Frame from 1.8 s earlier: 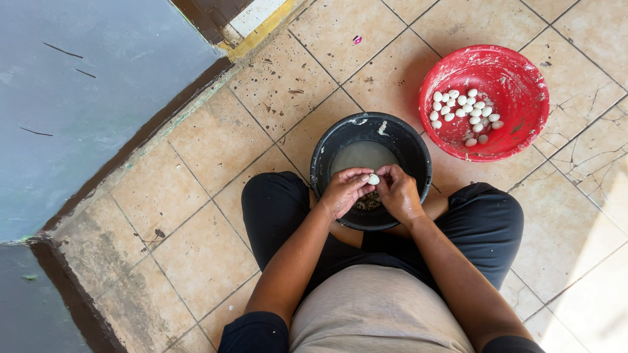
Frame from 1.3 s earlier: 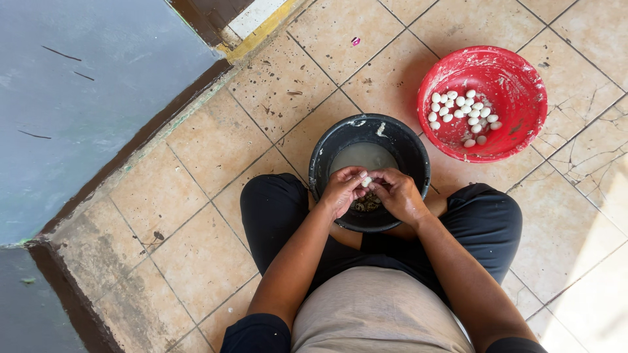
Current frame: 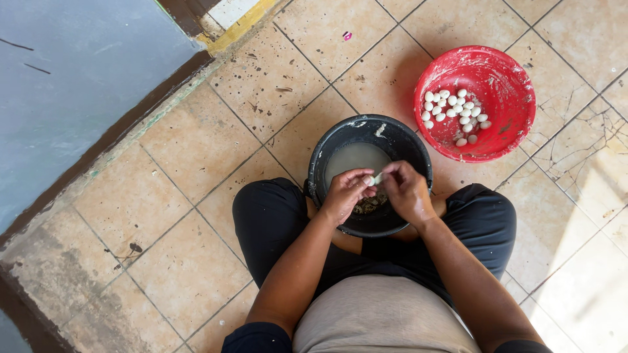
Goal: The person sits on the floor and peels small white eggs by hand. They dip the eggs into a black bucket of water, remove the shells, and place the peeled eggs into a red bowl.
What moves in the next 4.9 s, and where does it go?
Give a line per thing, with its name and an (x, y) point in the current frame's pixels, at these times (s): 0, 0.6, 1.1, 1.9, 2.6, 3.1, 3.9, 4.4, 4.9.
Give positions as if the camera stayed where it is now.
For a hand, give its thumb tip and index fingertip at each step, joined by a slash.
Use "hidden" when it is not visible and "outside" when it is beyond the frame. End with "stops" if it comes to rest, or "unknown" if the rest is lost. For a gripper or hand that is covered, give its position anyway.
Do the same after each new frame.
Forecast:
small white quail egg: (371, 181) (378, 183) (376, 181) (359, 180) (433, 156) hidden hidden hidden hidden
left hand: (368, 178)/(374, 171) (382, 187)/(382, 177) (379, 186)/(380, 172) (360, 177)/(363, 175) (361, 171)/(357, 157) (354, 195)/(361, 191) (342, 170)/(336, 162) (343, 175)/(341, 166) (361, 184)/(361, 170)
right hand: (387, 175)/(386, 170) (384, 184)/(383, 176) (383, 176)/(385, 172) (364, 188)/(369, 185) (435, 146)/(434, 140) (438, 150)/(437, 147) (355, 209)/(351, 207) (344, 213)/(340, 205) (369, 175)/(364, 170)

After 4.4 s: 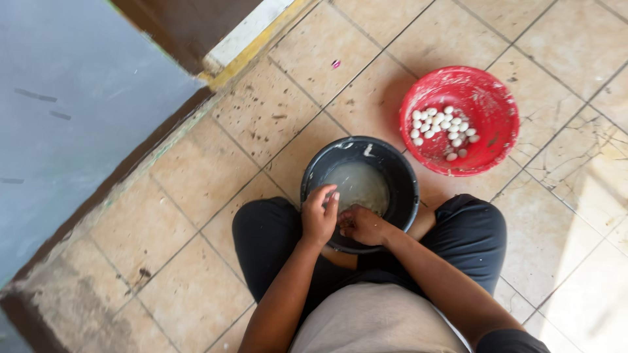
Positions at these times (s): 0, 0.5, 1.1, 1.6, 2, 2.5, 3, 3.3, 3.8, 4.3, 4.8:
small white quail egg: hidden (359, 190) (364, 196) (364, 206) (358, 210) (356, 198) (358, 199) (358, 197) (349, 196) (354, 197) (357, 193)
left hand: (336, 192)/(334, 184) (355, 200)/(355, 187) (366, 198)/(364, 185) (364, 202)/(368, 194) (359, 206)/(360, 204) (356, 199)/(355, 188) (360, 204)/(356, 195) (354, 200)/(359, 193) (346, 196)/(349, 189) (353, 199)/(353, 193) (355, 196)/(358, 184)
right hand: (342, 229)/(339, 222) (363, 191)/(358, 186) (372, 192)/(370, 190) (373, 203)/(371, 198) (366, 205)/(362, 202) (373, 200)/(369, 193) (364, 200)/(363, 195) (366, 199)/(364, 195) (378, 184)/(375, 180) (361, 192)/(356, 192) (364, 197)/(360, 191)

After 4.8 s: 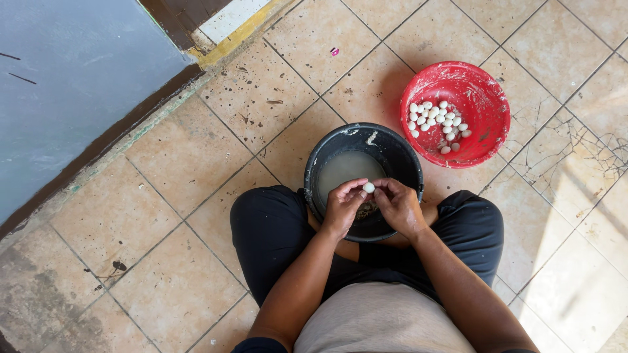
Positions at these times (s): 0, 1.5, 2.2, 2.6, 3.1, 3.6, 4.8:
small white quail egg: (369, 187) (376, 191) (374, 195) (377, 193) (380, 198) (375, 189) (386, 186)
left hand: (367, 190)/(370, 178) (372, 194)/(376, 185) (375, 194)/(376, 186) (375, 195)/(375, 187) (379, 200)/(381, 189) (369, 189)/(374, 182) (385, 186)/(381, 173)
right hand: (376, 191)/(371, 185) (384, 189)/(378, 185) (382, 193)/(386, 191) (392, 189)/(391, 182) (386, 190)/(382, 187) (399, 182)/(393, 177) (397, 176)/(387, 173)

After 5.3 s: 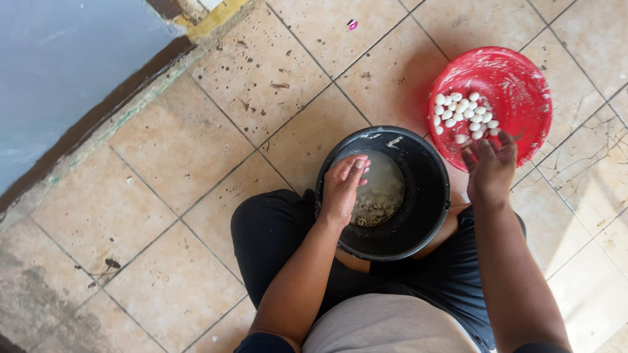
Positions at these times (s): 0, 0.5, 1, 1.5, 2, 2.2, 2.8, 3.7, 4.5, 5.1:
small white quail egg: hidden hidden (380, 186) (375, 197) (372, 192) (373, 194) (373, 195) (365, 187) (377, 197) (373, 193)
left hand: (360, 162)/(367, 159) (368, 169)/(374, 165) (381, 186)/(381, 175) (382, 197)/(379, 189) (377, 191)/(378, 179) (379, 195)/(379, 180) (375, 198)/(375, 183) (362, 193)/(362, 178) (376, 203)/(377, 192) (373, 198)/(372, 185)
right hand: (482, 142)/(489, 133) (364, 227)/(360, 225) (387, 187)/(385, 185) (376, 195)/(377, 190) (379, 194)/(379, 190) (399, 181)/(398, 180) (383, 197)/(385, 192) (377, 193)/(373, 188) (385, 200)/(384, 192) (386, 196)/(383, 194)

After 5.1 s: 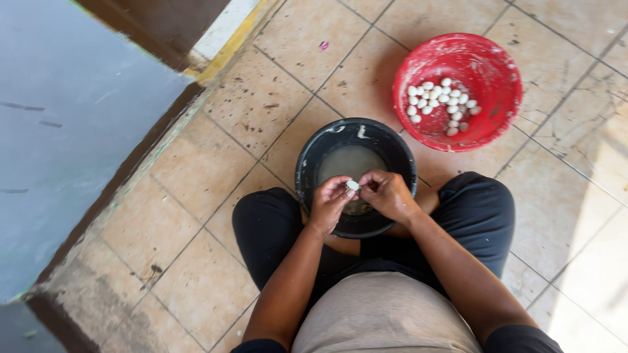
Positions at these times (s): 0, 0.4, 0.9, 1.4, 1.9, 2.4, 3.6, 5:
right hand: (363, 187)/(361, 185) (362, 184)/(359, 177) (358, 183)/(357, 179) (360, 186)/(363, 181) (353, 189)/(351, 183) (361, 182)/(361, 178) (361, 190)/(360, 185) (380, 172)/(377, 166)

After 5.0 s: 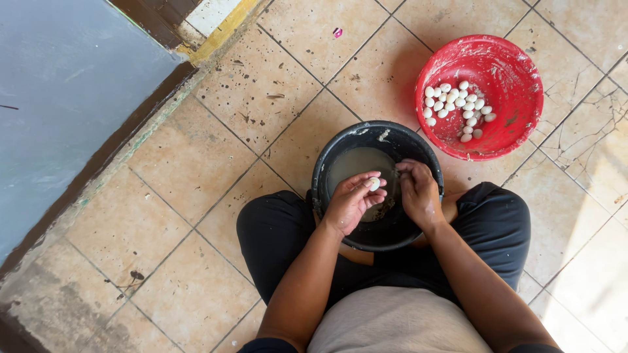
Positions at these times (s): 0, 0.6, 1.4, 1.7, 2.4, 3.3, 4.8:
small white quail egg: (374, 183) (385, 189) hidden hidden hidden hidden hidden
small speckled quail egg: hidden hidden hidden hidden (375, 186) (411, 179) (368, 192)
left hand: (370, 182)/(379, 175) (395, 198)/(392, 182) (360, 174)/(362, 164) (362, 177)/(364, 165) (355, 187)/(354, 176) (363, 215)/(362, 209) (369, 195)/(366, 178)
right hand: (405, 173)/(401, 166) (408, 174)/(391, 176) (399, 199)/(401, 199) (386, 206)/(384, 205) (370, 199)/(367, 193) (404, 183)/(406, 173) (377, 187)/(368, 184)

